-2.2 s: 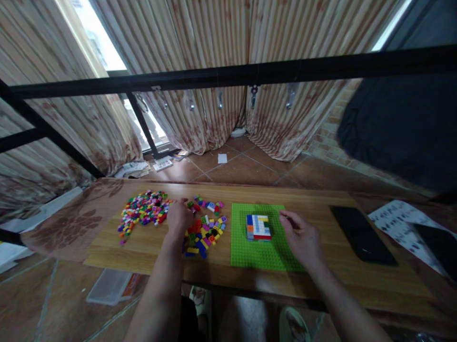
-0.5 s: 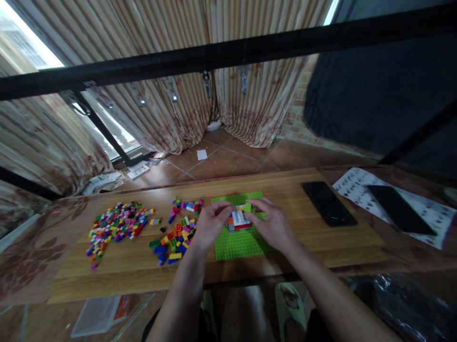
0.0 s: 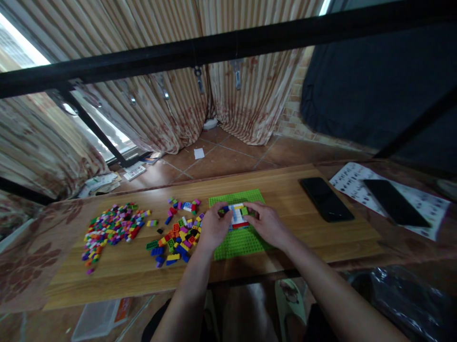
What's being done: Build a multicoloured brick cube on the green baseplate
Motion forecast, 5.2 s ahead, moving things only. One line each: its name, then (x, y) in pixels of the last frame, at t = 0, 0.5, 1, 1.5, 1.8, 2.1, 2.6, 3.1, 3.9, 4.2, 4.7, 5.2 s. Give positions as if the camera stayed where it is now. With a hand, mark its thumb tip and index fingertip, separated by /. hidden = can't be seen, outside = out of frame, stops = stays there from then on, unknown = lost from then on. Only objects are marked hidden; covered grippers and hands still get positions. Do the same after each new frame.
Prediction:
left hand: (230, 212)/(229, 205) (231, 214)/(229, 205) (231, 214)/(229, 206) (232, 215)/(230, 208) (231, 215)/(230, 209) (225, 211)/(226, 205) (236, 215)/(234, 209) (198, 215)/(202, 215) (171, 231)/(176, 230) (174, 231)/(179, 233) (190, 229)/(193, 234) (195, 235)/(196, 229)
right hand: (246, 217)/(240, 207) (248, 211)/(243, 208) (246, 211)/(241, 210) (244, 212)/(240, 220) (244, 213)/(240, 221) (255, 205)/(248, 202) (250, 210)/(246, 209) (253, 207)/(250, 206) (249, 207)/(247, 207) (247, 208)/(245, 206) (254, 202)/(251, 200) (260, 199)/(256, 197)

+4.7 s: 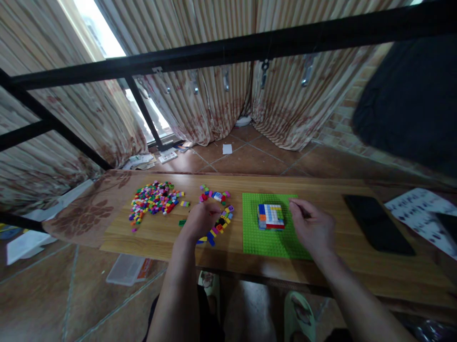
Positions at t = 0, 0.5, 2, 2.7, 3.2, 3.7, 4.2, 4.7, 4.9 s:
left hand: (220, 216)/(221, 221) (222, 222)/(223, 217) (275, 236)/(275, 229) (274, 228)/(273, 228) (261, 215)/(261, 216) (265, 214)/(262, 220) (264, 215)/(260, 219) (260, 212)/(259, 220) (254, 208)/(253, 216)
right hand: (292, 205)/(287, 202) (299, 203)/(293, 201) (272, 238)/(263, 236) (288, 230)/(284, 230) (285, 219)/(280, 220) (281, 217)/(282, 219) (280, 217)/(283, 218) (292, 208)/(294, 217) (284, 210)/(286, 218)

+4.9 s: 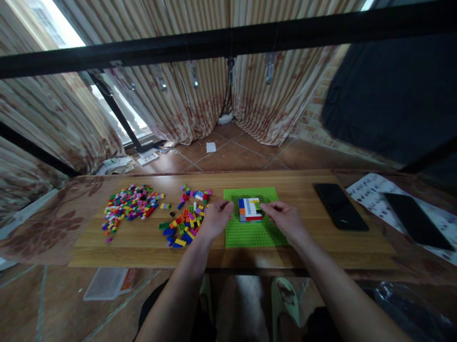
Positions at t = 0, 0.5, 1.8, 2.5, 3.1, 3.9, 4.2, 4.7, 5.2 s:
blue brick: hidden hidden (190, 244) (188, 231) (256, 217) stops
left hand: (234, 204)/(233, 213) (217, 202)/(216, 206) (171, 198)/(172, 200) (176, 200)/(177, 202) (222, 207)/(225, 209) (252, 214)/(239, 198) (252, 214)/(239, 200) (252, 213)/(243, 204) (246, 210)/(240, 202)
right hand: (260, 203)/(264, 211) (257, 206)/(262, 213) (189, 251)/(183, 239) (193, 233)/(187, 230) (259, 220)/(255, 217) (260, 217)/(256, 216) (265, 207)/(261, 210) (258, 209)/(258, 210) (266, 202)/(265, 208)

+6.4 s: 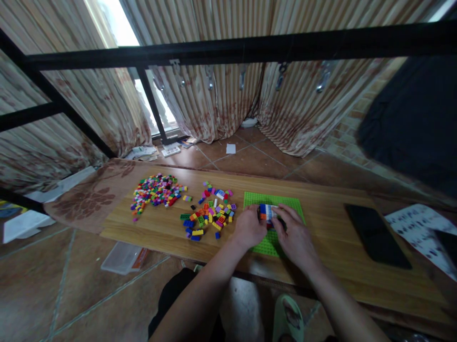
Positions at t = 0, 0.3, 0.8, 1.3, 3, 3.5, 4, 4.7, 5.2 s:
dark green brick: (185, 217) (185, 217) (185, 217) (185, 217) (185, 217) (185, 217) (185, 217) (184, 217) (184, 203)
left hand: (262, 219)/(262, 212) (263, 220)/(263, 212) (263, 219)/(263, 211) (266, 220)/(263, 212) (270, 225)/(263, 214) (269, 225)/(264, 215) (254, 224)/(260, 212) (178, 222)/(184, 215) (185, 209)/(185, 210)

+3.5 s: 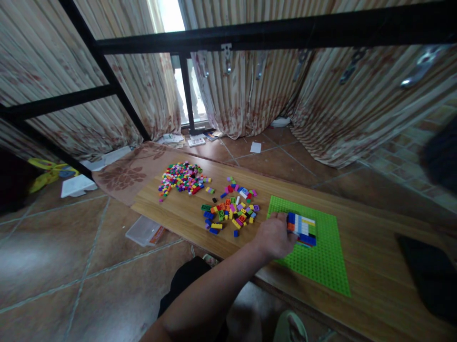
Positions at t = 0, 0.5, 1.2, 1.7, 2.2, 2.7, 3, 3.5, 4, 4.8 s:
dark green brick: (206, 207) (206, 207) (205, 206) (208, 193) (288, 232) (296, 235) (294, 231) stops
left hand: (295, 235)/(290, 223) (279, 230)/(286, 218) (199, 210)/(206, 205) (209, 199)/(208, 200) (291, 229)/(287, 235) (298, 230)/(292, 238) (292, 224)/(284, 234) (290, 229)/(284, 235) (290, 228)/(286, 232) (290, 226)/(287, 225)

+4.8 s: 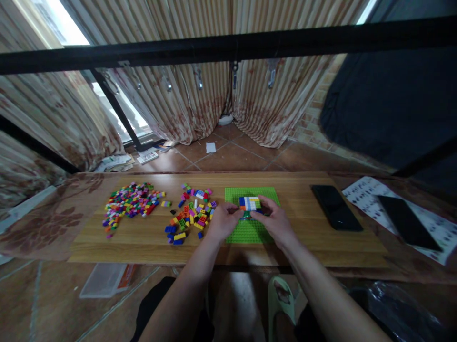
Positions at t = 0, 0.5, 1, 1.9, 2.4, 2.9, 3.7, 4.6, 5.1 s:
small red brick: hidden hidden hidden hidden hidden hidden (232, 211) (236, 208) (239, 203)
left hand: (242, 212)/(241, 212) (220, 201)/(221, 203) (200, 197)/(201, 199) (174, 230)/(177, 223) (174, 224)/(179, 222) (177, 219)/(181, 218) (233, 218)/(233, 213) (238, 214)/(235, 211) (233, 210)/(231, 207)
right hand: (253, 212)/(257, 197) (255, 219)/(254, 194) (249, 222)/(249, 196) (246, 220)/(245, 198) (247, 219)/(244, 200) (246, 220)/(244, 201) (229, 217)/(229, 208) (234, 213)/(235, 208) (239, 207)/(240, 202)

